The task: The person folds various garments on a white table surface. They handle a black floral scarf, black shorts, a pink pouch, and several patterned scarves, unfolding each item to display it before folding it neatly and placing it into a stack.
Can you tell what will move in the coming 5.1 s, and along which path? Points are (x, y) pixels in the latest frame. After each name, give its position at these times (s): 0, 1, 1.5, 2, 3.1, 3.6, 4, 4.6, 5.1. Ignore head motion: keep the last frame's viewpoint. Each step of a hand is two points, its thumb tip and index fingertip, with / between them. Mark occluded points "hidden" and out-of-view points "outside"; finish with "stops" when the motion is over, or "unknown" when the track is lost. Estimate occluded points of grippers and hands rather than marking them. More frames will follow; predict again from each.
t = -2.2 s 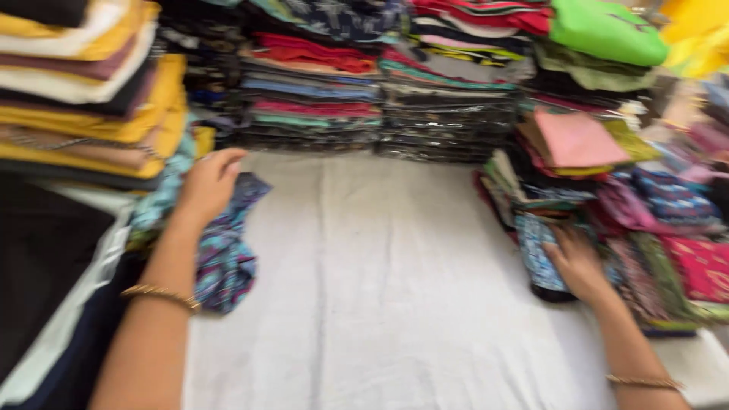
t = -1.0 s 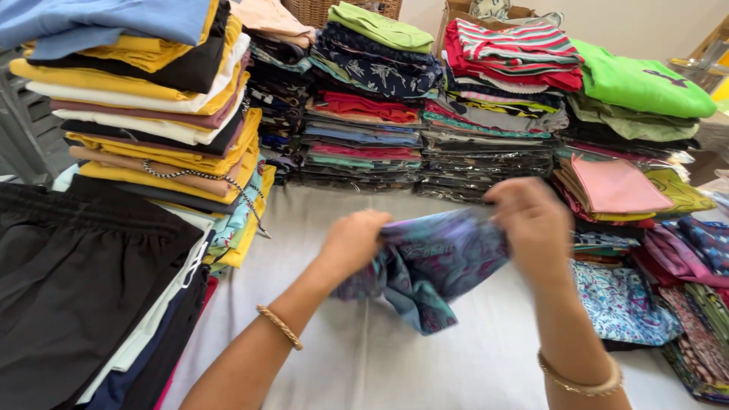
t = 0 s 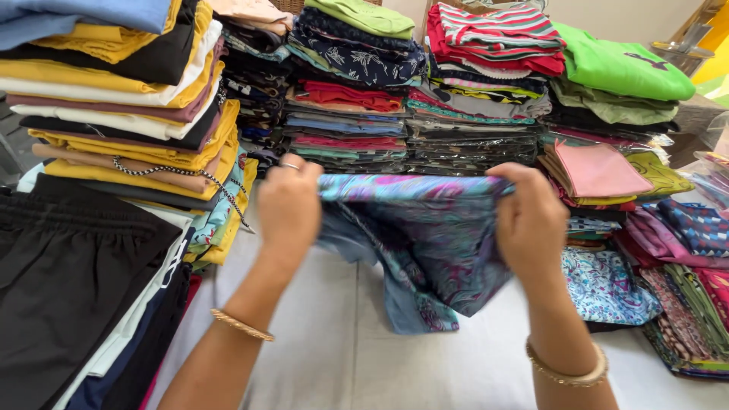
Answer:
blue and turquoise paisley scarf: (410, 239) (400, 255) (441, 193) (413, 327) (388, 270) (428, 255) (403, 283) (400, 306) (391, 291)
left hand: (309, 179)/(313, 177) (282, 149)/(281, 147) (240, 175)/(239, 159) (183, 349)/(201, 321) (292, 319)/(313, 295) (216, 168)/(221, 151) (272, 193)/(269, 185) (277, 317)/(283, 278) (351, 275)/(348, 245)
right hand: (506, 190)/(496, 173) (549, 177)/(546, 170) (655, 232)/(651, 224) outside/(648, 403) (517, 331)/(494, 305) (643, 199)/(638, 189) (533, 212)/(531, 201) (525, 316)/(514, 297) (456, 284)/(451, 257)

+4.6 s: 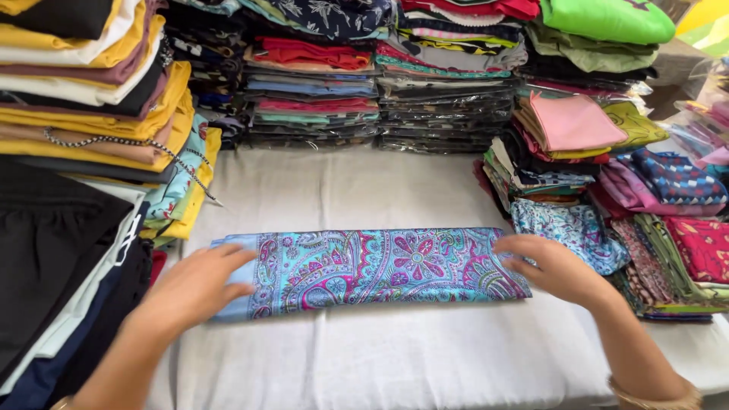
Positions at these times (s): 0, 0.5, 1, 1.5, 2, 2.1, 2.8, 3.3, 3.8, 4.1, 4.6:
blue and turquoise paisley scarf: (376, 269) (371, 256) (377, 256) (378, 257) (372, 253) (373, 252) (374, 217) (390, 212) (370, 222) (364, 220) (372, 213)
left hand: (251, 291)/(255, 251) (327, 242)/(323, 212) (324, 239)/(318, 212) (322, 235)/(307, 224) (326, 231)/(312, 221) (327, 230)/(313, 221) (266, 198)/(264, 184) (292, 234)/(296, 212) (374, 220)/(373, 195) (307, 204)/(298, 184) (279, 183)/(272, 176)
right hand: (504, 268)/(493, 251) (436, 242)/(430, 215) (470, 232)/(463, 217) (469, 227)/(471, 215) (465, 224)/(466, 215) (470, 225)/(470, 216) (489, 196)/(483, 185) (471, 241)/(477, 233) (410, 225)/(407, 201) (460, 205)/(474, 188) (476, 193)/(479, 191)

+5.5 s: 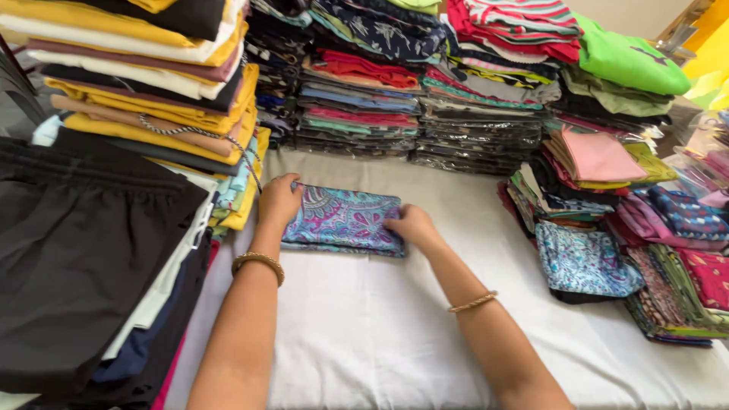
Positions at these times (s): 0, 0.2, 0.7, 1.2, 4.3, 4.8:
blue and turquoise paisley scarf: (342, 220) (359, 218) (423, 236) (398, 236) (617, 275) (617, 275)
left hand: (302, 184)/(297, 175) (313, 181)/(310, 171) (404, 289)/(410, 249) (370, 236)/(364, 211) unknown
right hand: (385, 222)/(397, 216) (410, 207)/(413, 206) (463, 215)/(468, 209) (428, 217)/(430, 208) (413, 306)/(401, 281) (411, 299)/(395, 274)

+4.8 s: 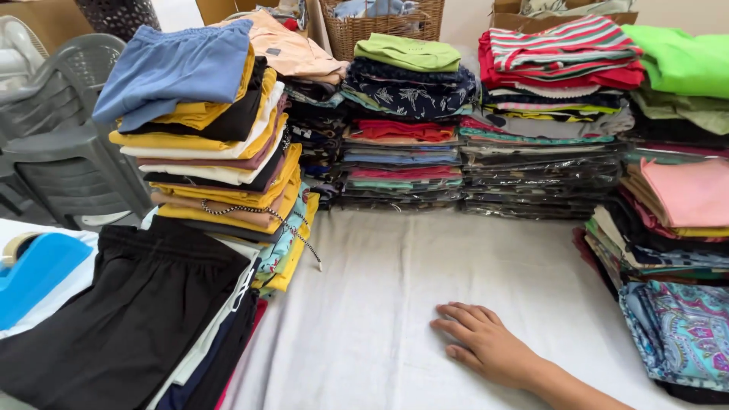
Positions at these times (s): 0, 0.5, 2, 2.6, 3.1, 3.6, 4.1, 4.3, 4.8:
purple paisley scarf with brown border: hidden hidden (337, 322) (351, 338) (402, 288) (481, 263) (440, 262) (464, 286) (462, 298)
bunch of assorted colorful scarves: hidden outside (287, 326) (191, 239) (277, 313) (281, 319) stops
right hand: (447, 348)/(432, 321) (444, 350)/(430, 322) (444, 314)/(434, 303) (427, 319)/(414, 303) (469, 221)/(467, 221) (524, 170)/(516, 167) (598, 305)/(586, 285) (592, 250)/(593, 245) (528, 262)/(524, 250)

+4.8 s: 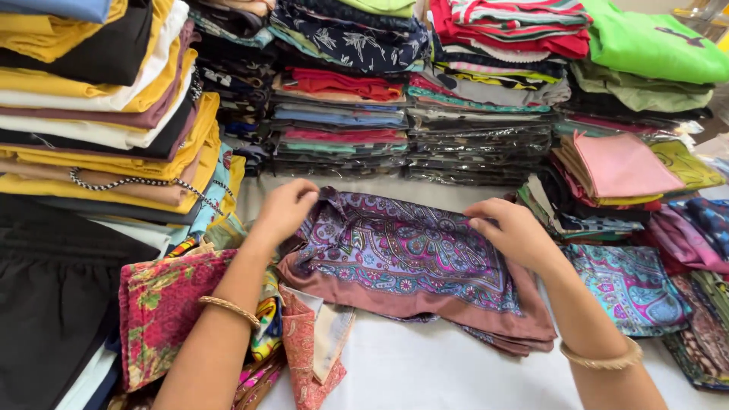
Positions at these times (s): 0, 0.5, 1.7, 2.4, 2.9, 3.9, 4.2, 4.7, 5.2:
purple paisley scarf with brown border: (416, 264) (412, 256) (406, 258) (420, 255) (421, 231) (405, 266) (396, 244) (383, 239) (395, 243)
bunch of assorted colorful scarves: (211, 325) (211, 325) (191, 344) (236, 317) stops
left hand: (314, 193)/(314, 188) (344, 198)/(324, 176) (219, 394)/(202, 396) (356, 203)/(385, 174) (284, 162)/(289, 160) (269, 245)/(278, 240) (269, 208)/(274, 204) (385, 296)/(391, 253) (395, 282)/(396, 246)
right hand: (476, 223)/(471, 211) (493, 228)/(490, 207) (481, 232)/(481, 216) (495, 227)/(495, 209) (530, 198)/(534, 183) (537, 281)/(525, 270) (503, 230)/(503, 213) (508, 245)/(500, 235) (515, 195)/(509, 182)

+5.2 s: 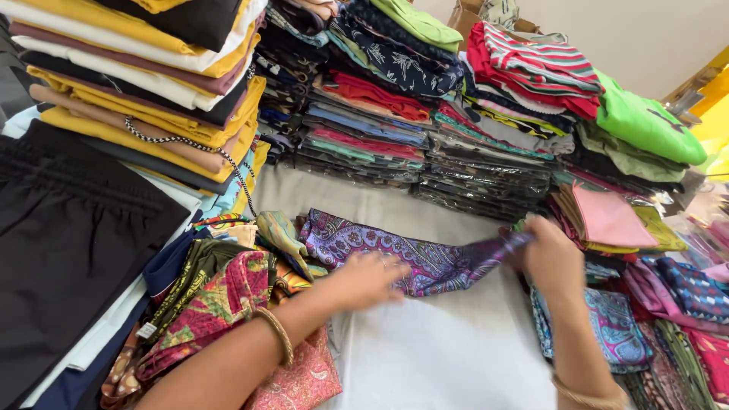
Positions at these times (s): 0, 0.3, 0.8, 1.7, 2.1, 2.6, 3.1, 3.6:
purple paisley scarf with brown border: (410, 262) (375, 245) (369, 250) (397, 259) (389, 258) (440, 274) (630, 317) (613, 317)
left hand: (402, 300)/(406, 266) (316, 180)/(316, 186) (334, 215)/(324, 208) (425, 343)/(415, 295) (415, 345)/(406, 313) (425, 329)/(415, 327) (421, 321)/(411, 319) (415, 319)/(404, 316)
right hand: (531, 238)/(527, 225) (362, 241)/(347, 235) (433, 248)/(432, 260) (412, 232)/(416, 222) (432, 240)/(432, 244) (456, 271)/(446, 242) (635, 337)/(652, 313) (651, 350)/(683, 350)

